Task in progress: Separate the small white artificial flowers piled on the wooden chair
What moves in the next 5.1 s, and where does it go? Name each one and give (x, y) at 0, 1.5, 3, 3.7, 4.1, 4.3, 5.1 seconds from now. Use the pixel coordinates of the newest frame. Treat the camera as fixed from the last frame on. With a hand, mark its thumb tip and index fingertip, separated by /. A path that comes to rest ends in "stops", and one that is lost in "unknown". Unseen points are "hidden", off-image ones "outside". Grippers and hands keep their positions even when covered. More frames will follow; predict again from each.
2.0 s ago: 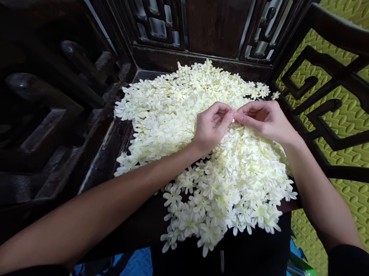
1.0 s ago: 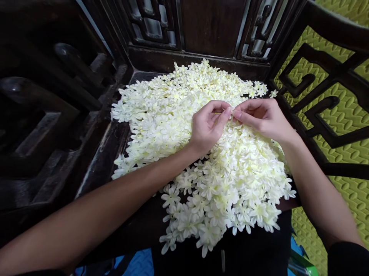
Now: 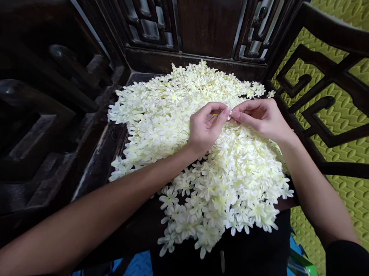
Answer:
left hand: (229, 114)/(230, 111) (230, 115)/(233, 115) (223, 109)/(223, 112) (229, 115)/(231, 111) stops
right hand: (232, 121)/(231, 118) (232, 120)/(229, 116) (246, 108)/(248, 112) (232, 118)/(230, 115) (232, 119)/(232, 116) (232, 120)/(232, 117) (232, 121)/(233, 119)

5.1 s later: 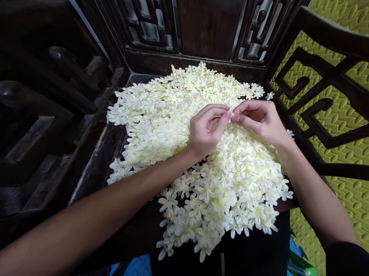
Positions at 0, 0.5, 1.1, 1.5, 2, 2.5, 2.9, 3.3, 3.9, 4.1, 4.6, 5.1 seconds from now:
small white artificial flower: (231, 114) (228, 118) (229, 115) (222, 115) (231, 117) (229, 117) (229, 117) (229, 117) (231, 116) (229, 119) (226, 119) hidden
left hand: (230, 118)/(232, 117) (229, 117)/(229, 118) (227, 115)/(227, 117) (223, 113)/(224, 115) (230, 118)/(231, 113) (229, 117)/(231, 115) (229, 117)/(232, 115) (229, 117)/(232, 116) (230, 118)/(232, 116) (230, 117)/(233, 117) (224, 115)/(227, 115) (227, 119)/(227, 119)
right hand: (232, 124)/(233, 121) (229, 127)/(229, 122) (232, 123)/(232, 123) (244, 109)/(243, 111) (232, 125)/(231, 118) (231, 123)/(230, 118) (232, 125)/(229, 117) (231, 124)/(228, 117) (231, 126)/(229, 118) (230, 127)/(228, 119) (262, 97)/(268, 88) (256, 112)/(252, 109)

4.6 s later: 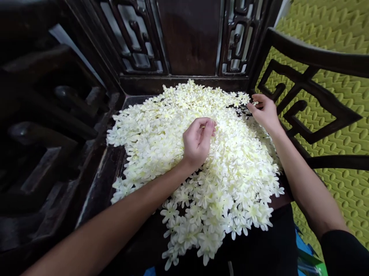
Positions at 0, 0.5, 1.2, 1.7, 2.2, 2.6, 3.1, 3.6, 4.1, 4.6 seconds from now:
small white artificial flower: hidden hidden (241, 96) (216, 114) (219, 117) (219, 115) (208, 123) (211, 124) (215, 123) (216, 126)
left hand: (213, 125)/(215, 125) (216, 129)/(216, 128) (217, 130)/(217, 129) (220, 131)/(214, 111) (219, 136)/(218, 115) (220, 136)/(216, 113) (214, 130)/(213, 129) (209, 127)/(212, 136) (215, 129)/(214, 137) (220, 134)/(216, 121)
right hand: (247, 103)/(251, 95) (245, 117)/(241, 115) (236, 101)/(238, 98) (218, 121)/(209, 115) (219, 126)/(211, 125) (217, 123)/(213, 126) (262, 78)/(242, 106) (228, 118)/(223, 112) (227, 124)/(219, 120) (222, 127)/(219, 122)

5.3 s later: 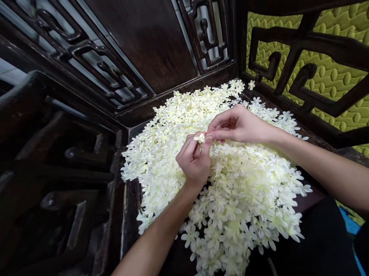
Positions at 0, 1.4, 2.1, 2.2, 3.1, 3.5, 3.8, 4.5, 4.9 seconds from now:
small white artificial flower: (200, 138) (207, 140) (209, 137) (208, 136) (208, 139) (208, 141) (207, 139) (208, 138) (211, 138)
left hand: (210, 140)/(209, 137) (214, 143)/(206, 157) (214, 141)/(208, 132) (213, 141)/(207, 130) (203, 139)/(208, 152) (203, 138)/(205, 155) (203, 137)/(205, 154) (203, 137)/(207, 151) (209, 137)/(214, 145)
right hand: (210, 143)/(208, 140) (215, 146)/(213, 144) (216, 139)/(213, 140) (216, 139)/(212, 140) (214, 142)/(211, 144) (213, 147)/(212, 146) (214, 148)/(212, 145) (215, 144)/(215, 145) (215, 142)/(216, 144)

